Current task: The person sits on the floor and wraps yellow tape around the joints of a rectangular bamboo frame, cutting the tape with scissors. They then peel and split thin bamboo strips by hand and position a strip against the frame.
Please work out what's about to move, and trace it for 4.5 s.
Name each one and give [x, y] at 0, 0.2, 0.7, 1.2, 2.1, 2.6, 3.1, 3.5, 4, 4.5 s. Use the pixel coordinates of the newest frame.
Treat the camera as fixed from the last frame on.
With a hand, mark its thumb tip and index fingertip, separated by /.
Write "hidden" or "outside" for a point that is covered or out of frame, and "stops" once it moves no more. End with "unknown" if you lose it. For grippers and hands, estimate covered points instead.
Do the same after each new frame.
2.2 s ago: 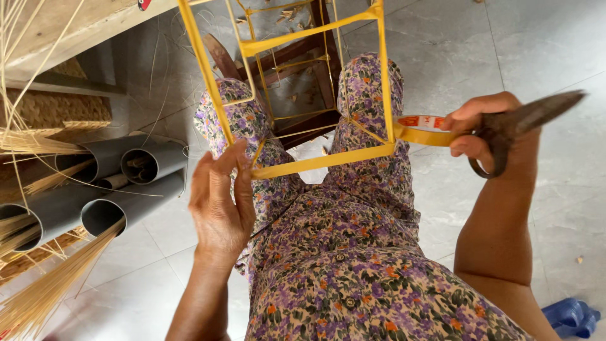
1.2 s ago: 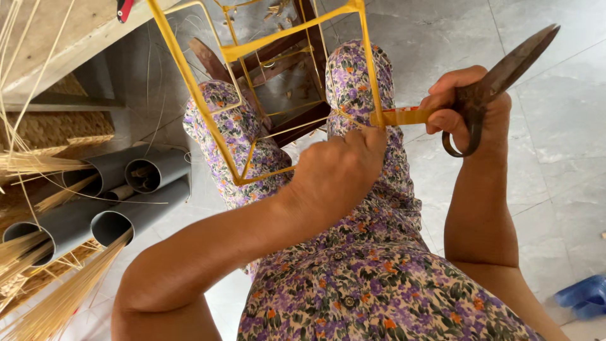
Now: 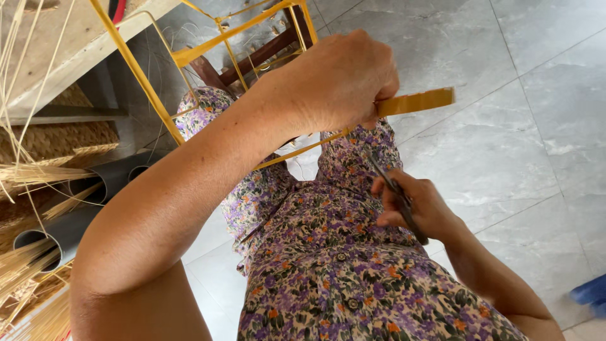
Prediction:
yellow-taped rectangular frame: [237, 66] [237, 62] [238, 61] [247, 60] hidden hidden outside outside [228, 5] [247, 15]
roll of yellow tape: [417, 101] [413, 102] [417, 101] [301, 107] [118, 116] [149, 105] [209, 111] [272, 72] [260, 51] [287, 47]
large metal scissors: [396, 194] [388, 177] [380, 165] [440, 148] hidden hidden outside outside outside outside
left hand: [366, 118]/[375, 107] [365, 117]/[377, 102] [375, 117]/[382, 97] outside [148, 154]/[125, 137] [173, 149]/[156, 134] [215, 159]/[202, 140] [207, 98]/[192, 75] [196, 56]/[178, 52] [209, 61]/[196, 57]
right hand: [380, 220]/[382, 188] [366, 201]/[371, 174] [358, 182]/[359, 155] [379, 138]/[392, 122] unknown

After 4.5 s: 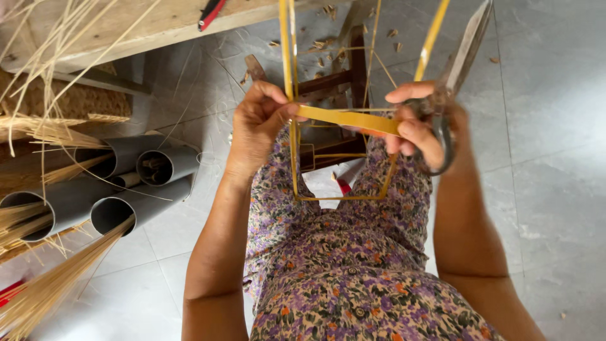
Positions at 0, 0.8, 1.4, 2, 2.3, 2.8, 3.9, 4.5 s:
yellow-taped rectangular frame: [348, 90] [337, 90] [341, 91] [335, 90] [338, 79] [316, 102] [362, 102] [361, 114]
roll of yellow tape: [374, 125] [417, 104] [402, 99] [401, 100] [402, 94] [396, 131] [365, 134] [485, 132]
large metal scissors: [447, 95] [438, 96] [435, 102] [429, 103] [426, 94] [418, 111] [395, 129] [525, 125]
left hand: [292, 105]/[282, 99] [284, 104]/[276, 82] [300, 111]/[308, 96] [369, 117]/[384, 89] [382, 96]/[386, 86] [352, 168]/[354, 160] [294, 123]/[297, 116] [272, 122]/[270, 123]
right hand: [400, 118]/[397, 96] [411, 104]/[428, 82] [406, 103]/[420, 89] [406, 102]/[416, 91] [402, 99]/[412, 87] [387, 131]/[394, 94] [358, 146]/[377, 102] [480, 123]/[512, 107]

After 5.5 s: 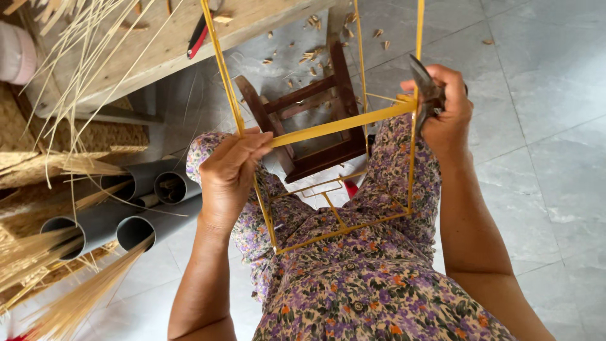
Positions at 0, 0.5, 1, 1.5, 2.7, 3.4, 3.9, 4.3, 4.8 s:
yellow-taped rectangular frame: [324, 118] [322, 118] [317, 107] [322, 101] [326, 86] [304, 119] [309, 125] [312, 131] [302, 120]
roll of yellow tape: [407, 102] [404, 105] [409, 106] hidden [312, 124] [397, 130] [402, 125] [384, 119] [377, 122]
large metal scissors: [427, 93] [428, 103] [432, 107] [439, 99] [325, 114] [455, 117] [442, 108] [413, 107] [405, 111]
left hand: [265, 147]/[264, 136] [266, 141]/[258, 135] [321, 142]/[330, 106] [407, 114]/[406, 108] [286, 131]/[291, 124] [267, 156]/[268, 156] [265, 156]/[266, 150] [268, 151]/[260, 141] [272, 146]/[270, 132]
right hand: [415, 91]/[426, 75] [414, 93]/[428, 78] [415, 97]/[432, 74] [419, 94]/[436, 69] [313, 120]/[319, 90] [391, 137]/[399, 92] [406, 124]/[424, 91] [383, 113]/[397, 91] [378, 121]/[390, 100]

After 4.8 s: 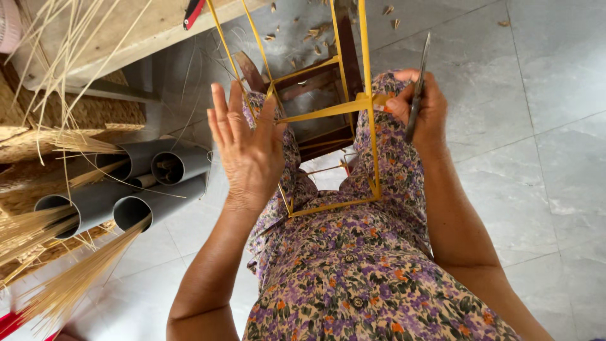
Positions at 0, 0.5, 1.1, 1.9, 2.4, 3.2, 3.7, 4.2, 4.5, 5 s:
yellow-taped rectangular frame: [308, 95] [301, 86] [296, 82] [291, 88] [295, 86] [298, 81] [319, 73] [303, 68] stops
roll of yellow tape: [386, 100] [382, 108] [405, 103] [403, 96] [404, 91] outside [307, 99] [357, 150] [327, 143] [286, 131]
large metal scissors: [418, 90] [405, 95] [462, 85] [411, 183] [387, 161] [424, 112] [403, 82] [407, 124] [378, 124] [357, 132]
left hand: [276, 123]/[274, 107] [351, 111]/[354, 104] [386, 81]/[387, 76] [368, 88]/[375, 93] [375, 86]/[386, 88] [405, 32]/[399, 22] [311, 142]/[305, 138] [322, 188]/[325, 156] [286, 156]/[278, 145] [273, 160]/[278, 147]
right hand: [388, 100]/[402, 77] [380, 101]/[389, 82] [419, 95]/[441, 68] [389, 190]/[390, 160] [369, 170]/[371, 149] [396, 119]/[401, 111] [376, 96]/[379, 76] [370, 139]/[370, 116] [344, 144]/[347, 119] [336, 143]/[337, 120]

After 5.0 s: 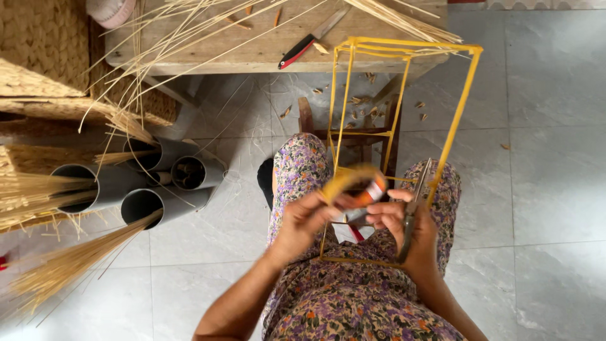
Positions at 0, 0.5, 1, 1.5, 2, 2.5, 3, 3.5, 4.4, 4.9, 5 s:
yellow-taped rectangular frame: [390, 147] [388, 144] [391, 144] [390, 156] [463, 182] [426, 202] [376, 156] [369, 162] [384, 154] [414, 191] [432, 189]
roll of yellow tape: [355, 189] [242, 36] [235, 40] stops
large metal scissors: [413, 210] [432, 208] [450, 210] [495, 229] [601, 295] [554, 257] [486, 213] [473, 211] [528, 219] [594, 285] outside
left hand: [339, 212]/[345, 201] [247, 54]/[241, 32] [299, 133]/[302, 127] [333, 203]/[351, 203] [366, 235]/[375, 221] [365, 249]/[364, 234] [352, 217]/[350, 209] [331, 222]/[333, 211] [348, 230]/[346, 219] [349, 207]/[351, 181] [355, 208]/[354, 181]
right hand: [391, 213]/[396, 194] [406, 212]/[409, 194] [423, 212]/[424, 197] [465, 227]/[466, 209] outside [514, 251]/[540, 236] [458, 209]/[476, 194] [448, 212]/[461, 197] [499, 218]/[504, 204] [559, 271]/[575, 263] [572, 287]/[597, 269]

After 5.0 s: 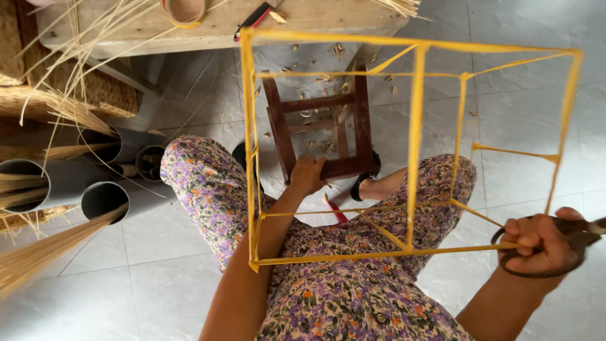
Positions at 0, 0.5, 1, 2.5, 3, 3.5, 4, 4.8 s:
yellow-taped rectangular frame: [402, 152] [408, 136] [373, 116] [322, 124] [318, 145] [326, 115] [322, 123] [312, 118]
large metal scissors: [573, 237] [574, 224] [524, 166] [445, 154] [435, 141] [433, 126] [431, 140] [428, 131]
dark wooden stool: [320, 125] [344, 130] [321, 128] [310, 133] stops
left hand: [332, 182]/[328, 155] [311, 129]/[301, 121] [289, 118]/[291, 116] [181, 221]/[187, 218] [243, 229]/[249, 230] [247, 199]/[254, 196] [220, 159]/[206, 140] [216, 160]/[216, 143]
right hand: [540, 233]/[562, 211] [551, 213]/[571, 205] [496, 161]/[509, 156] [426, 155]/[432, 140] [429, 157]/[416, 146] [425, 138]/[412, 128] [414, 150]/[408, 137] [406, 140]/[433, 125]

